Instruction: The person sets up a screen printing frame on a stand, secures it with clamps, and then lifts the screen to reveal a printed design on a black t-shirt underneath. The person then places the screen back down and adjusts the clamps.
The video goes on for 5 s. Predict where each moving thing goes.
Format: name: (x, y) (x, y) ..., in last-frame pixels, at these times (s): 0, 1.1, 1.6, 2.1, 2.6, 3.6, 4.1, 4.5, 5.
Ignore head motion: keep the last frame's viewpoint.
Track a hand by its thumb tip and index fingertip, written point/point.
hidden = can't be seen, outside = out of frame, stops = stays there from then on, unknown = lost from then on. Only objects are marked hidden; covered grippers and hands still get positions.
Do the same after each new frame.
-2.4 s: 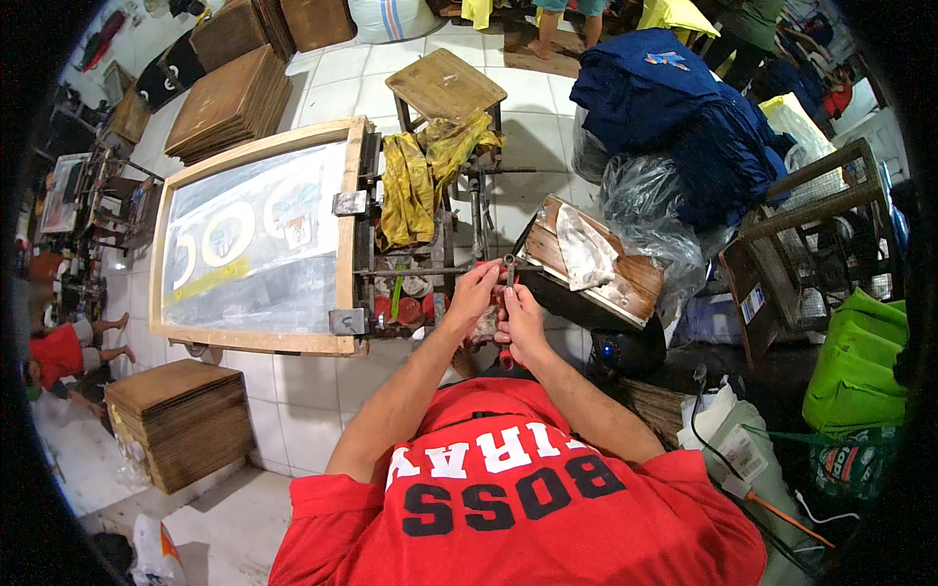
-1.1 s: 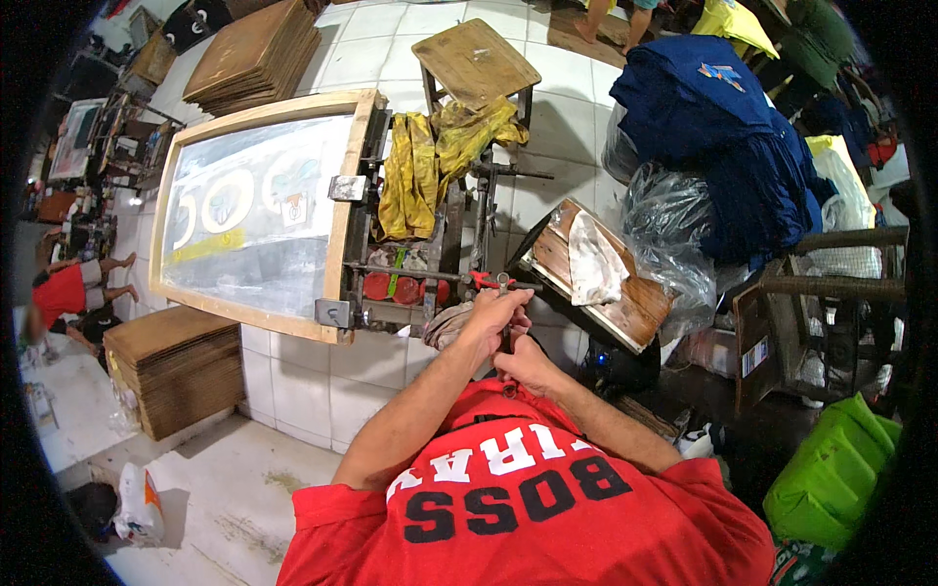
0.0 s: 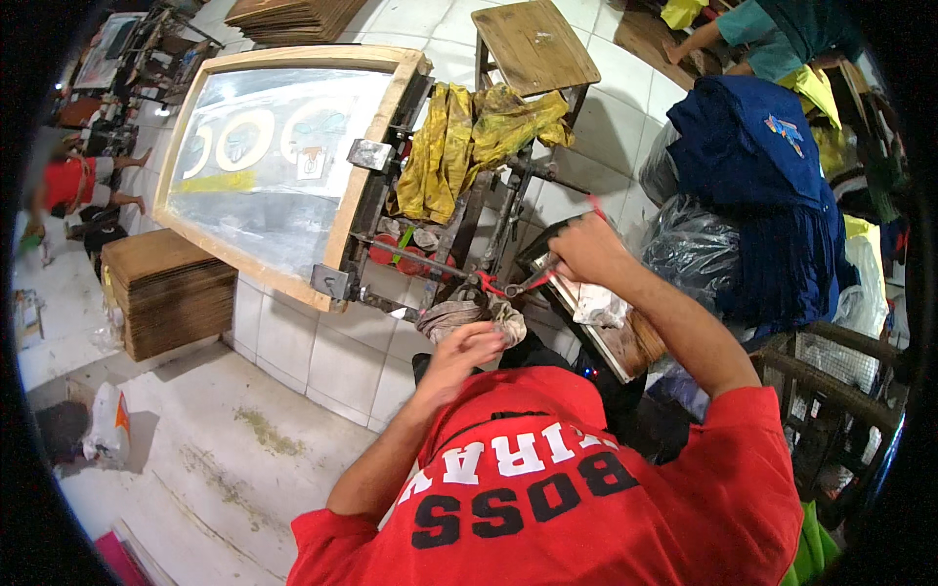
metal wrench with red strap: (545, 274) (595, 194) (562, 176) (553, 165) (552, 185) (555, 176) (570, 181) (580, 180) (584, 178)
left hand: (491, 341)/(490, 321) (545, 330)/(558, 308) (532, 315)/(535, 308) (531, 318)/(537, 307) (536, 316)/(539, 305) (533, 317)/(532, 313) (548, 323)/(544, 322) (554, 326)/(550, 324) (558, 324)/(553, 323)
right hand: (560, 274)/(573, 261) (590, 200)/(584, 192) (561, 183)/(553, 175) (541, 174)/(551, 165) (557, 186)/(548, 172) (550, 185)/(555, 174) (566, 190)/(560, 179) (572, 190)/(569, 177) (575, 191)/(574, 180)

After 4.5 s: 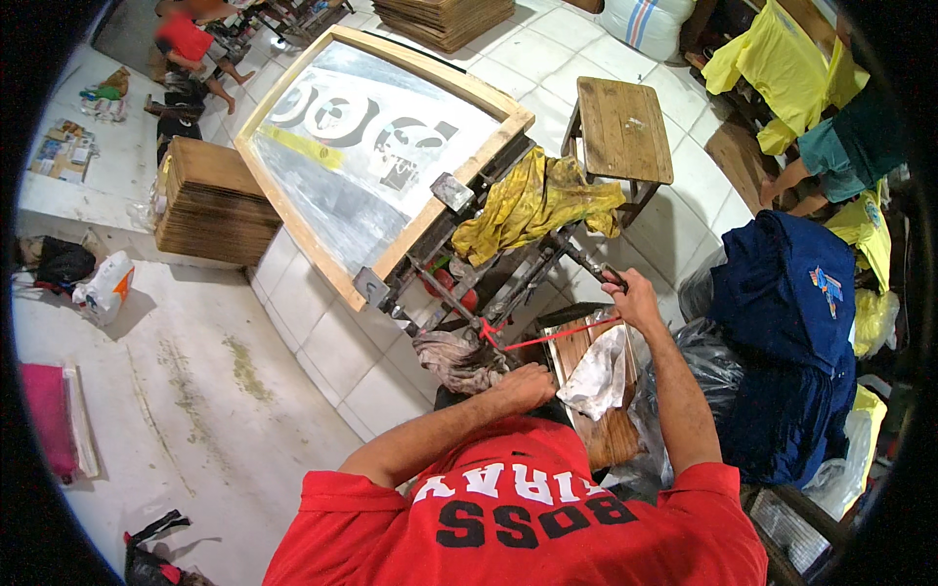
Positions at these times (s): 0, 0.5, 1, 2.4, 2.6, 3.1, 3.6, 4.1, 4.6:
metal wrench with red strap: (617, 280) (621, 280) (626, 279) (603, 310) (604, 309) (601, 319) (589, 313) (590, 298) (599, 282)
left hand: (542, 395)/(540, 392) (547, 395)/(543, 392) (546, 399)/(545, 394) (577, 259)/(571, 248) (578, 258)/(576, 248) (521, 326)/(499, 314) (502, 349)/(492, 341) (499, 354)/(494, 343) (529, 374)/(546, 350)
right hand: (606, 286)/(609, 274) (609, 288)/(612, 278) (613, 288)/(617, 283) (597, 320)/(582, 318) (598, 318)/(584, 317) (596, 321)/(582, 319) (587, 312)/(571, 310) (590, 306)/(581, 302) (602, 292)/(597, 291)

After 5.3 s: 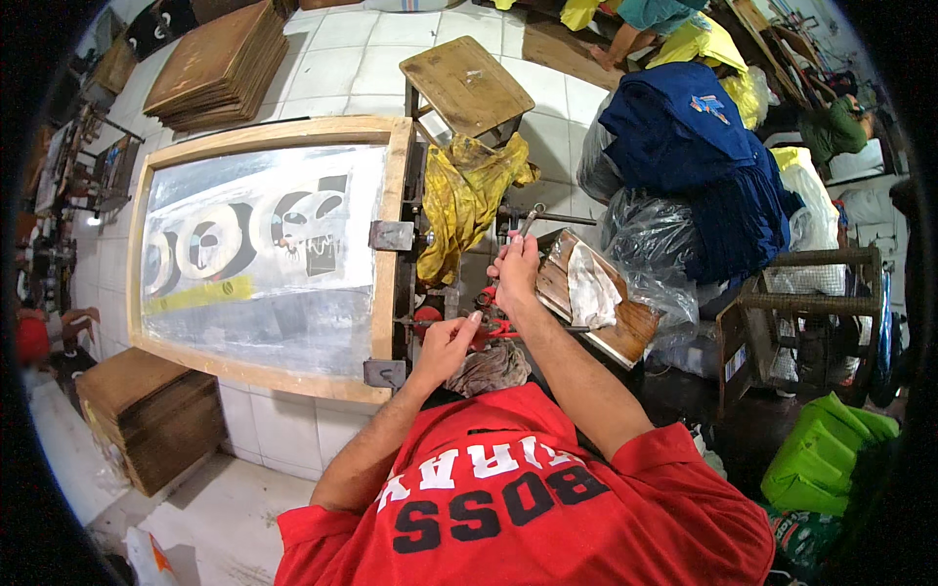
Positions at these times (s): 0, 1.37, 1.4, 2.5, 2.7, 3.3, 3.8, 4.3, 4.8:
metal wrench with red strap: (522, 234) (557, 221) (557, 220) (552, 221) (550, 221) (537, 255) (527, 253) (541, 246) (541, 244)
left hand: (483, 321)/(479, 338) (530, 257)/(520, 254) (529, 249)/(516, 240) (522, 214)/(522, 212) stops
right hand: (519, 237)/(511, 236) (570, 229)/(563, 233) (570, 228)/(564, 232) (568, 222)/(561, 224) (568, 222)/(560, 225) (540, 260)/(529, 272) (527, 257)/(520, 271) (547, 254)/(535, 268) (549, 254)/(541, 268)

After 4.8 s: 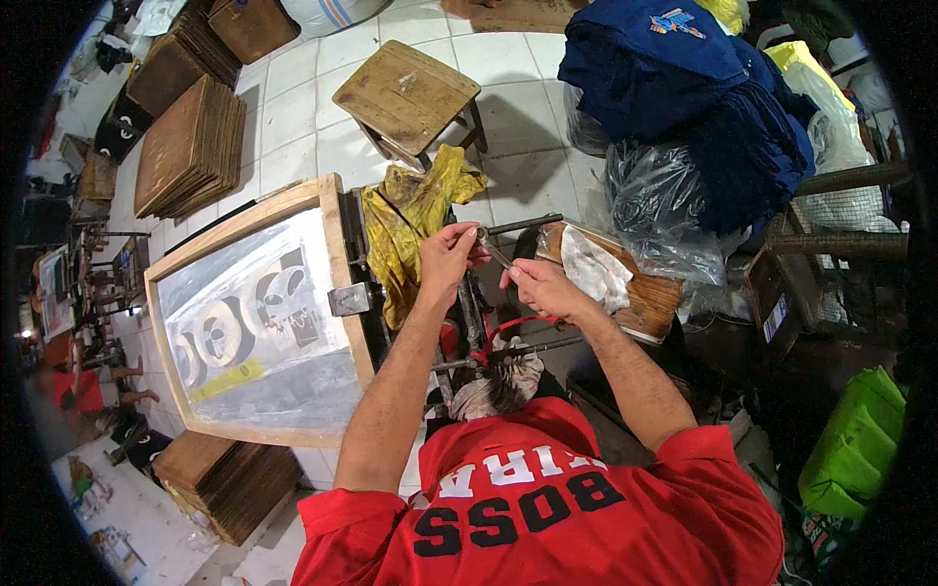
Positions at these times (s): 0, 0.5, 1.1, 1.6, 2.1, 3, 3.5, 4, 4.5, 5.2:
metal wrench with red strap: (503, 261) (502, 262) (504, 276) (502, 279) (525, 288) (542, 350) (535, 340) (534, 346) (520, 372) (503, 374)
left hand: (472, 230)/(478, 226) (472, 230)/(478, 228) (479, 230)/(485, 228) (481, 229)/(486, 227) (473, 268)/(477, 258) (502, 345)/(508, 339) (494, 348)/(500, 340) (494, 347)/(499, 341) (495, 341)/(501, 339) (427, 350)/(436, 344)
right hand: (512, 272)/(508, 289) (510, 274)/(508, 291) (502, 300)/(512, 310) (497, 301)/(508, 314) (533, 312)/(531, 333) (555, 358)/(560, 370) (548, 338)/(551, 344) (549, 348)/(553, 348) (521, 389)/(516, 400) (495, 380)/(484, 384)

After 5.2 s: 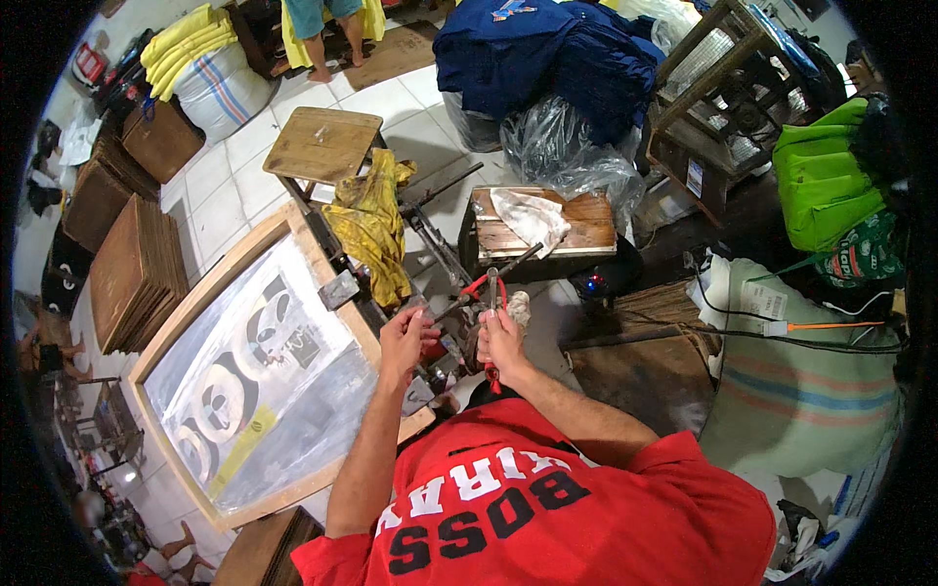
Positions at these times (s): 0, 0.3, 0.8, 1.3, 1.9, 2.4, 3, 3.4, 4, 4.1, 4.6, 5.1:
metal wrench with red strap: (494, 303) (494, 306) (513, 295) (509, 297) (509, 298) (506, 305) (508, 306) (510, 312) (511, 315) (513, 314) (513, 295) (527, 86)
left hand: (420, 311)/(425, 308) (432, 310)/(436, 307) (481, 280)/(484, 276) (480, 282)/(485, 279) (481, 280)/(486, 278) (481, 279)/(486, 280) (501, 283)/(515, 296) (504, 284)/(515, 301) (505, 284)/(518, 298) (498, 286)/(514, 295) (420, 386)/(425, 378) (463, 399)/(462, 391)
right hand: (490, 312)/(483, 321) (503, 317)/(498, 331) (526, 303)/(525, 320) (518, 304)/(521, 320) (521, 306)/(524, 322) (510, 319)/(512, 335) (515, 338)/(515, 335) (514, 345)/(518, 354) (509, 341)/(514, 348) (510, 341)/(520, 346) (511, 312)/(538, 326) (527, 101)/(509, 92)

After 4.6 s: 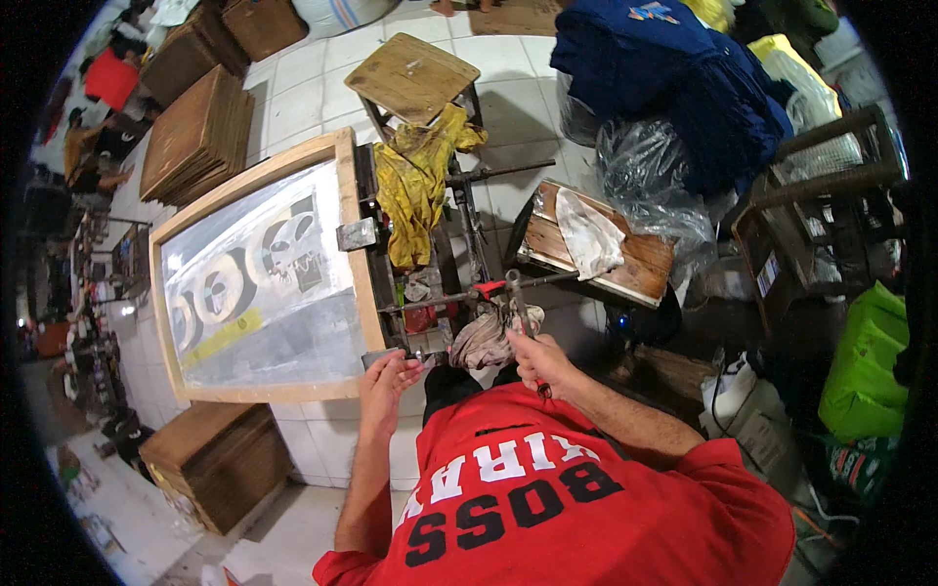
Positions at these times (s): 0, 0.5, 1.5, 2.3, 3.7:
metal wrench with red strap: (522, 314) (622, 102) hidden hidden hidden
wooden screen printing frame: (264, 278) (264, 278) (264, 278) (264, 278) (240, 294)
left hand: (395, 357)/(404, 351) (430, 387)/(435, 377) (382, 453)/(385, 448) (265, 474)/(270, 471) (158, 337)/(164, 334)
right hand: (511, 330)/(531, 356) (615, 120)/(598, 101) (543, 173)/(544, 171) (247, 273)/(247, 264) (163, 342)/(170, 330)

